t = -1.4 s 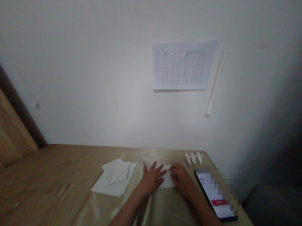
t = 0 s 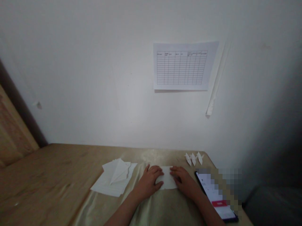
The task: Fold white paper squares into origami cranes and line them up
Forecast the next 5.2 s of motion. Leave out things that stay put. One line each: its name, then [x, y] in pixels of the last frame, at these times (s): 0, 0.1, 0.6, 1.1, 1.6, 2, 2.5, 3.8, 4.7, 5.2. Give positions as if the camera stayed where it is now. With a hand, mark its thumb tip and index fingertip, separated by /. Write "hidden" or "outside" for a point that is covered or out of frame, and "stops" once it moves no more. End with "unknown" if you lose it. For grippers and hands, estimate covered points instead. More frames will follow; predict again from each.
left hand: [162, 184]/[165, 175] [163, 188]/[165, 177] [163, 190]/[165, 181] [163, 175]/[163, 176] [162, 178]/[166, 175] [163, 180]/[165, 178] [163, 180]/[165, 178] [165, 179]/[164, 177] [167, 181]/[164, 175] [162, 181]/[164, 176]
right hand: [176, 179]/[170, 174] [175, 183]/[170, 175] [173, 194]/[170, 178] [175, 176]/[173, 174] [175, 173]/[174, 171] [174, 175]/[175, 175] [176, 175]/[176, 176] [177, 177]/[180, 174] [174, 179]/[174, 173] [178, 181]/[173, 173]

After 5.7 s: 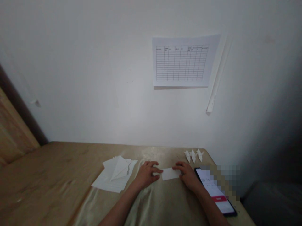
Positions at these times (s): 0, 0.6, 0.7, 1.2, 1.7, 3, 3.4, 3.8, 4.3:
left hand: [158, 178]/[163, 172] [164, 180]/[162, 173] [164, 181]/[163, 171] [165, 179]/[167, 171] [171, 178]/[166, 171] [162, 181]/[165, 172] [167, 177]/[166, 172] [171, 178]/[166, 171] [170, 177]/[167, 170]
right hand: [183, 177]/[173, 168] [185, 177]/[174, 170] [184, 177]/[174, 170] [175, 178]/[172, 167] [174, 177]/[172, 168] [184, 176]/[174, 168] [178, 175]/[173, 168] stops

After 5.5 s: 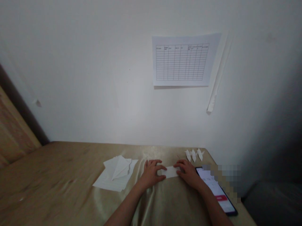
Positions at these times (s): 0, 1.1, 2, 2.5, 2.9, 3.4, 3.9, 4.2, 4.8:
white paper square: [169, 172] [170, 172] [170, 172] [168, 164] [167, 169] [165, 169] [165, 168] [166, 168] [167, 172]
left hand: [165, 179]/[166, 169] [165, 179]/[166, 165] [164, 180]/[165, 170] [165, 175]/[167, 171] [163, 174]/[165, 171] [165, 183]/[166, 169] [166, 178]/[166, 172] [163, 171]/[164, 163] [162, 174]/[165, 170]
right hand: [178, 172]/[174, 167] [178, 173]/[175, 166] [178, 167]/[175, 168] [179, 167]/[176, 167] [174, 172]/[172, 171] [170, 186]/[169, 169] [171, 176]/[171, 176] [173, 171]/[172, 171] [173, 170]/[172, 166]

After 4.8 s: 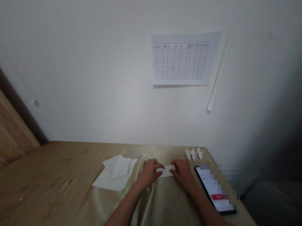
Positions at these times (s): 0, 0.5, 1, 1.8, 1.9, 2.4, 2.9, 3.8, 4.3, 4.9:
left hand: [162, 174]/[164, 169] [163, 175]/[164, 172] [162, 174]/[165, 170] [163, 173]/[164, 171] [163, 173]/[164, 171] [165, 173]/[163, 170] [164, 175]/[163, 169] [156, 178]/[162, 170] [166, 176]/[162, 169] [164, 176]/[162, 169]
right hand: [172, 169]/[171, 165] [172, 174]/[172, 171] [173, 169]/[172, 171] [173, 171]/[174, 170] [173, 170]/[175, 169] [170, 175]/[170, 168] [171, 175]/[170, 168] [180, 176]/[172, 168] [171, 175]/[171, 168] [173, 176]/[171, 167]

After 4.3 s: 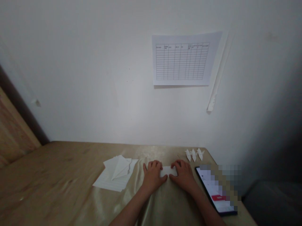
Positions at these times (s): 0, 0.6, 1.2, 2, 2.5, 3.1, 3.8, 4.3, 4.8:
left hand: [167, 176]/[163, 170] [165, 176]/[163, 170] [157, 179]/[162, 171] [167, 176]/[162, 170] [163, 176]/[162, 170] [156, 178]/[162, 171] [164, 182]/[164, 170] stops
right hand: [172, 176]/[172, 168] [174, 176]/[172, 168] [179, 175]/[172, 167] [171, 176]/[172, 168] [174, 177]/[172, 168] [180, 176]/[173, 167] [175, 177]/[171, 168] [175, 178]/[169, 173] [172, 177]/[169, 178]

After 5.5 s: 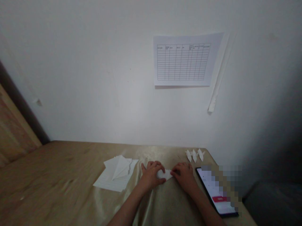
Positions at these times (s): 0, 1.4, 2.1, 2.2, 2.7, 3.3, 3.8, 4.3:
right hand: [172, 172]/[172, 174] [173, 171]/[172, 172] [170, 175]/[172, 172] [170, 175]/[172, 172] [174, 175]/[172, 170] [181, 174]/[174, 170] [177, 172]/[175, 171] [171, 179]/[173, 170]

